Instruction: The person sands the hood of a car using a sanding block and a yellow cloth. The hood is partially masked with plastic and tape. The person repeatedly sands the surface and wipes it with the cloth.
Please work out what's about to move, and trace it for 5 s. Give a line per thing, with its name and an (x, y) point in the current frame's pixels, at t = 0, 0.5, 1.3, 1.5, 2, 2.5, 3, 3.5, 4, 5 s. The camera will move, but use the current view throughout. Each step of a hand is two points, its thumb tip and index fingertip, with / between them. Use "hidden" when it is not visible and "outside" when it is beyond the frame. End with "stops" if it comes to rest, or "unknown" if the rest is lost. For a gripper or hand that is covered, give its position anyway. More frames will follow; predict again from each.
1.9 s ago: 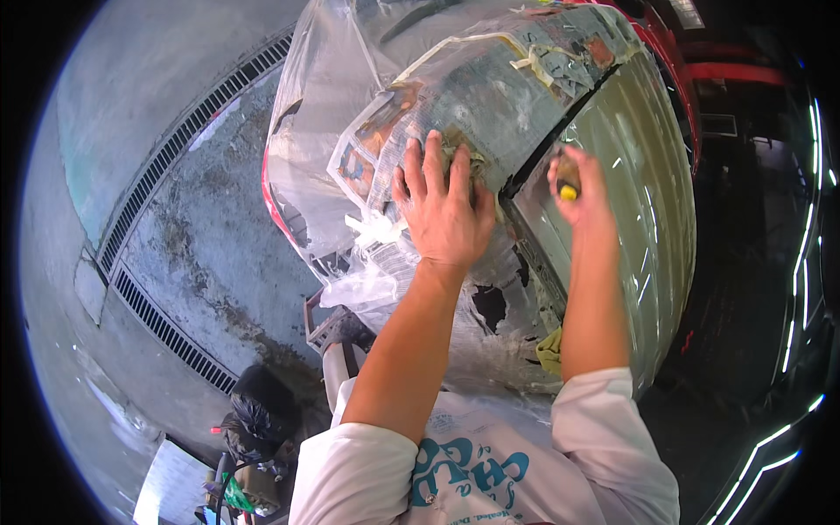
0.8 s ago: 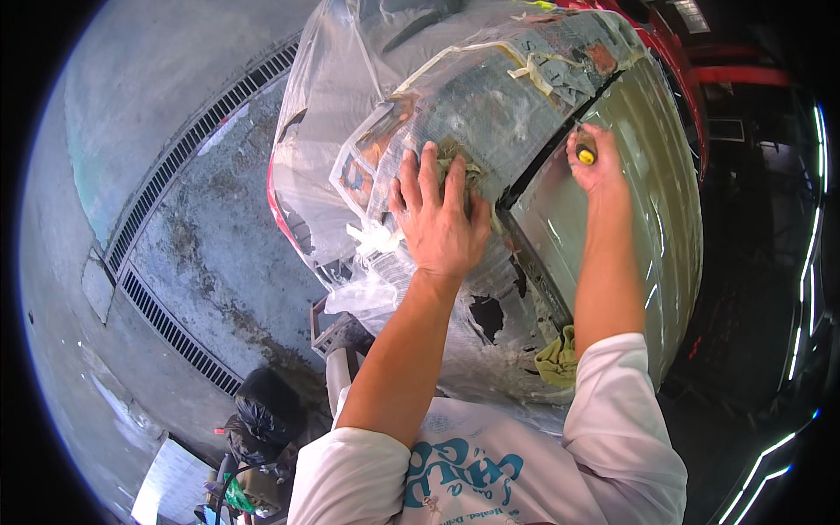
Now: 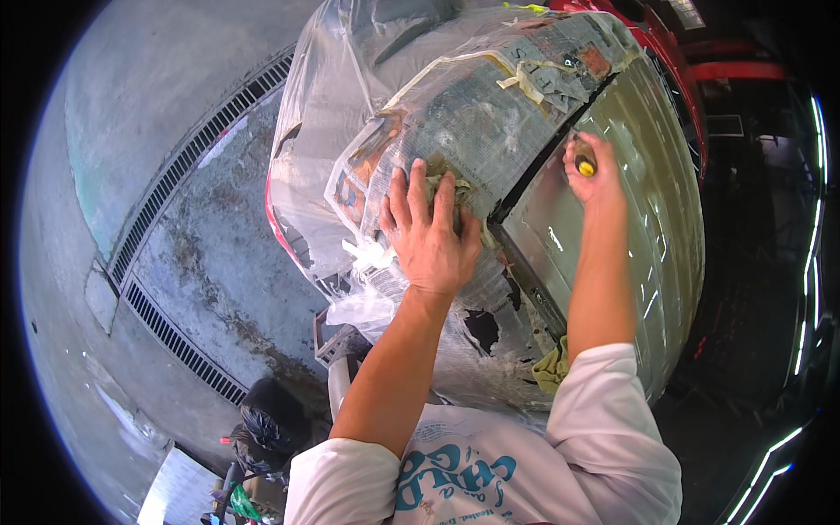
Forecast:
scraper with black and yellow handle: (584, 157) (584, 152) (599, 129) (598, 136) (592, 148) (595, 135) (603, 128) (598, 149) (605, 142) (609, 122)
right hand: (581, 131)/(579, 133) (582, 131)/(579, 134) (600, 110)/(598, 114) (593, 112)/(590, 114) (588, 125)/(585, 126) (596, 114)/(590, 115) (600, 106)/(597, 109) (597, 122)/(593, 124) (598, 115)/(595, 118) (606, 101)/(603, 104)

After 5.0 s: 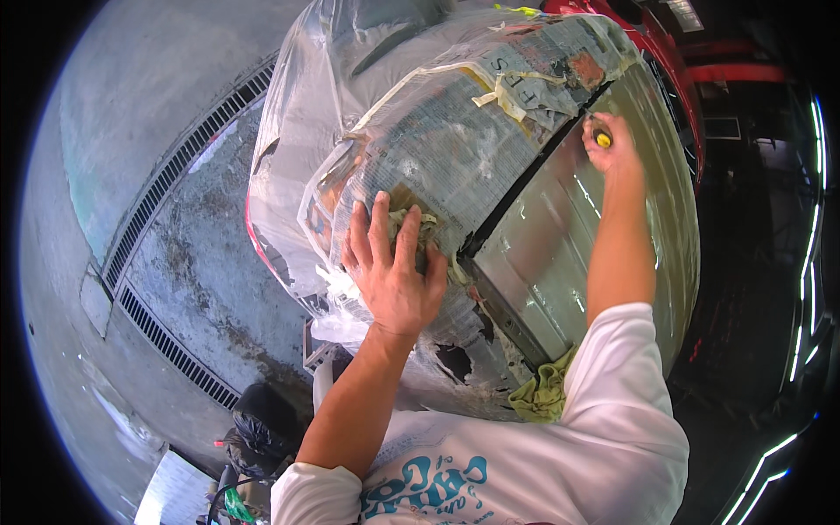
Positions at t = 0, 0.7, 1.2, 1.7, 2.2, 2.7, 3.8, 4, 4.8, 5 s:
scraper with black and yellow handle: (600, 133) (605, 140) (605, 147) (605, 122) (612, 118) (615, 106) (611, 130) (609, 129) (611, 119) (614, 106)
left hand: (425, 252)/(414, 211) (423, 250)/(415, 209) (425, 253)/(415, 214) (426, 251)/(416, 212) (424, 253)/(414, 213) (417, 254)/(408, 213) (412, 251)/(405, 211) stops
right hand: (598, 110)/(595, 114) (600, 115)/(595, 118) (597, 121)/(589, 126) (603, 102)/(600, 105) (610, 99)/(606, 102) (612, 89)/(610, 94) (615, 108)/(612, 113) (610, 109)/(603, 112) (611, 100)/(608, 105) (618, 91)/(613, 93)

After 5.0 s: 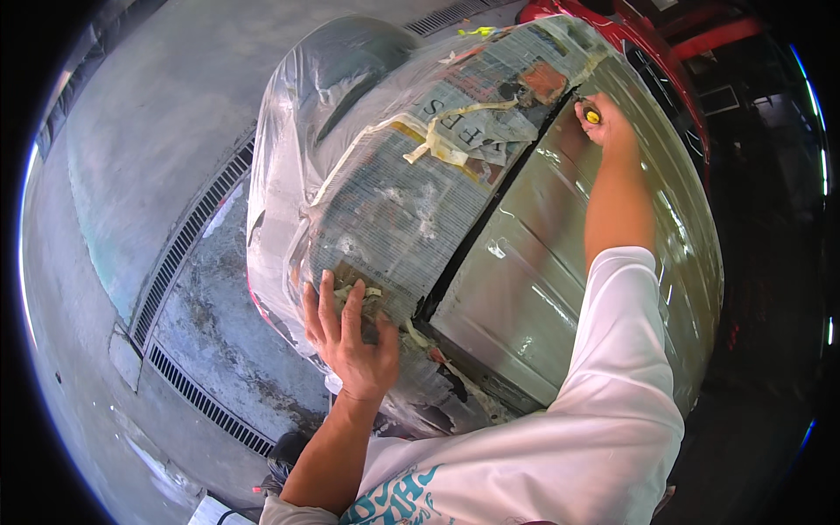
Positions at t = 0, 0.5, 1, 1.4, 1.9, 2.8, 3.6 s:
scraper with black and yellow handle: (589, 112) (599, 132) (580, 110) (583, 100) (574, 107) (568, 113) (562, 123)
right hand: (590, 94)/(585, 98) (602, 119)/(601, 112) (585, 114)/(579, 112) (589, 109)/(585, 110) (584, 106)/(580, 113) (576, 119)/(574, 123) (570, 130)/(566, 131)

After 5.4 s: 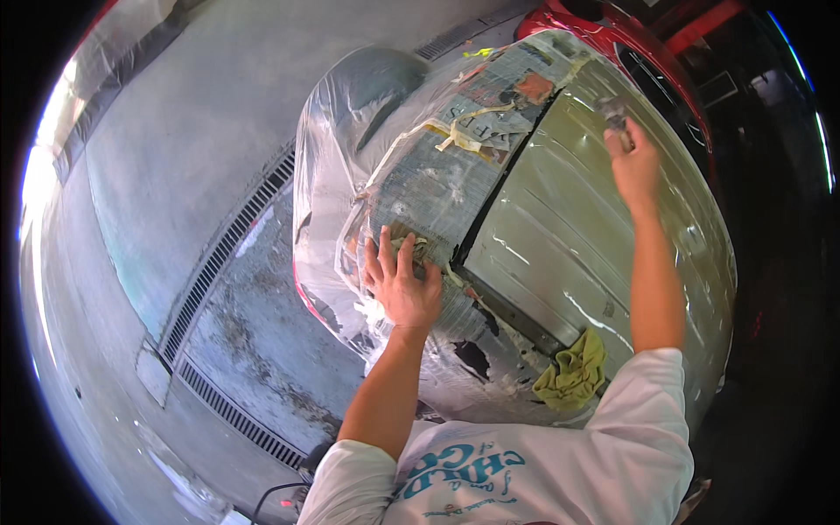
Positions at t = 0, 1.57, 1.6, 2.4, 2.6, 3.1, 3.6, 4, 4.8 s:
scraper with black and yellow handle: (618, 125) (403, 432) (392, 435) (397, 439) (418, 421) (426, 278) (443, 431) (489, 472) (529, 504)
black sanding block: hidden hidden hidden hidden hidden (617, 406) (617, 406) (617, 406) (594, 383)
left hand: (427, 265)/(412, 237) (401, 439)/(410, 432) (387, 439)/(397, 433) (238, 461)/(211, 462) (285, 451)/(268, 439) (294, 457)/(284, 447) (292, 398)/(288, 387) (487, 361)/(485, 343) (595, 394)/(615, 368)
right hand: (609, 130)/(625, 116) (414, 446)/(409, 427) (404, 448)/(397, 430) (405, 449)/(395, 431) (428, 439)/(424, 401) (433, 305)/(436, 279) (453, 443)/(451, 425) (517, 513)/(519, 510) (528, 503)/(526, 501)

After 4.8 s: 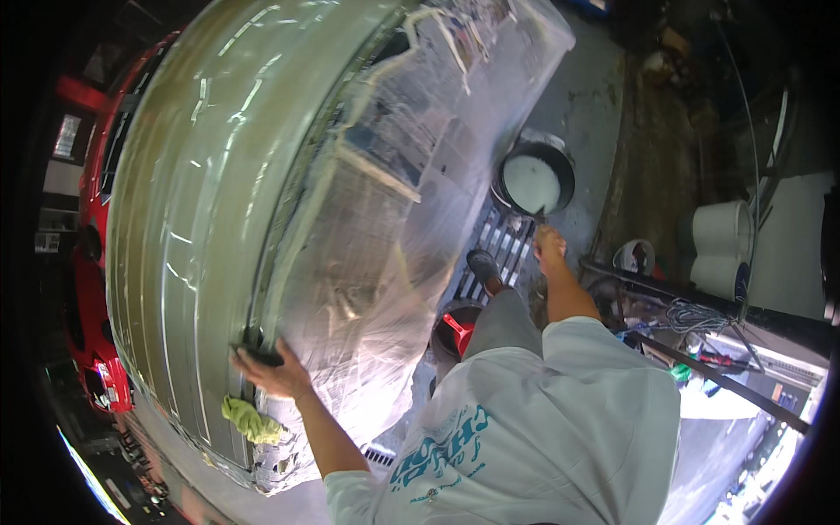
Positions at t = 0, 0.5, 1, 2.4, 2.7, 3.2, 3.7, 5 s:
scraper with black and yellow handle: (541, 223) (524, 227) (533, 226) hidden hidden hidden hidden hidden
black sanding block: (262, 354) (253, 368) (248, 363) (284, 366) (304, 376) (271, 417) (231, 467) (218, 446)
left hand: (275, 339)/(235, 351) (265, 355)/(228, 364) (258, 353)/(225, 359) (292, 392)/(281, 378) (314, 398)/(303, 385) (303, 462)/(294, 460) (252, 472)/(248, 478) (254, 475)/(249, 480)
right hand: (538, 227)/(536, 229) (524, 230)/(518, 236) (530, 223)/(527, 230) (387, 269)/(379, 261) (312, 385)/(302, 371) (270, 423)/(263, 412) (225, 459)/(226, 476) (223, 444)/(229, 452)

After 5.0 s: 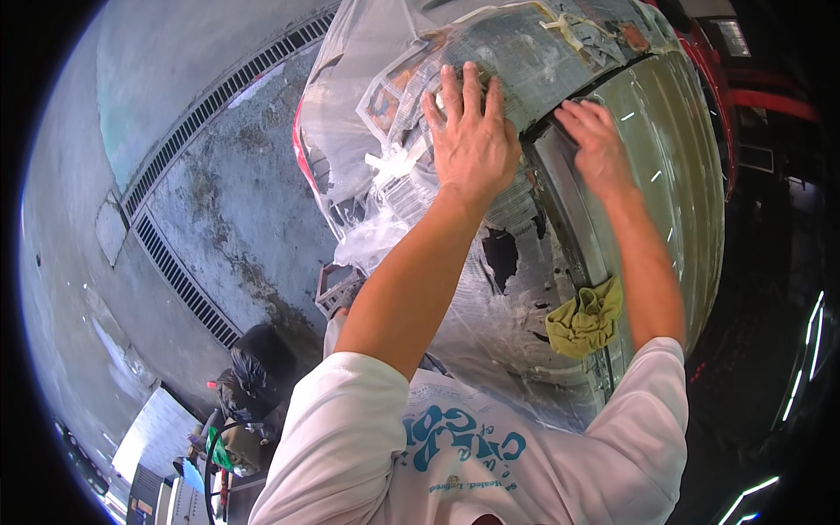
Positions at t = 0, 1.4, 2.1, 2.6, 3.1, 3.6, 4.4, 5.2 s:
black sanding block: (577, 118) (573, 138) (570, 148) (569, 148) (583, 149) (581, 150) (573, 152) hidden
right hand: (576, 140)/(553, 116) (568, 154)/(548, 129) (564, 169)/(542, 141) (575, 171)/(543, 135) (567, 167)/(552, 129) (562, 162)/(555, 127) (558, 164)/(552, 125) (584, 179)/(580, 144)

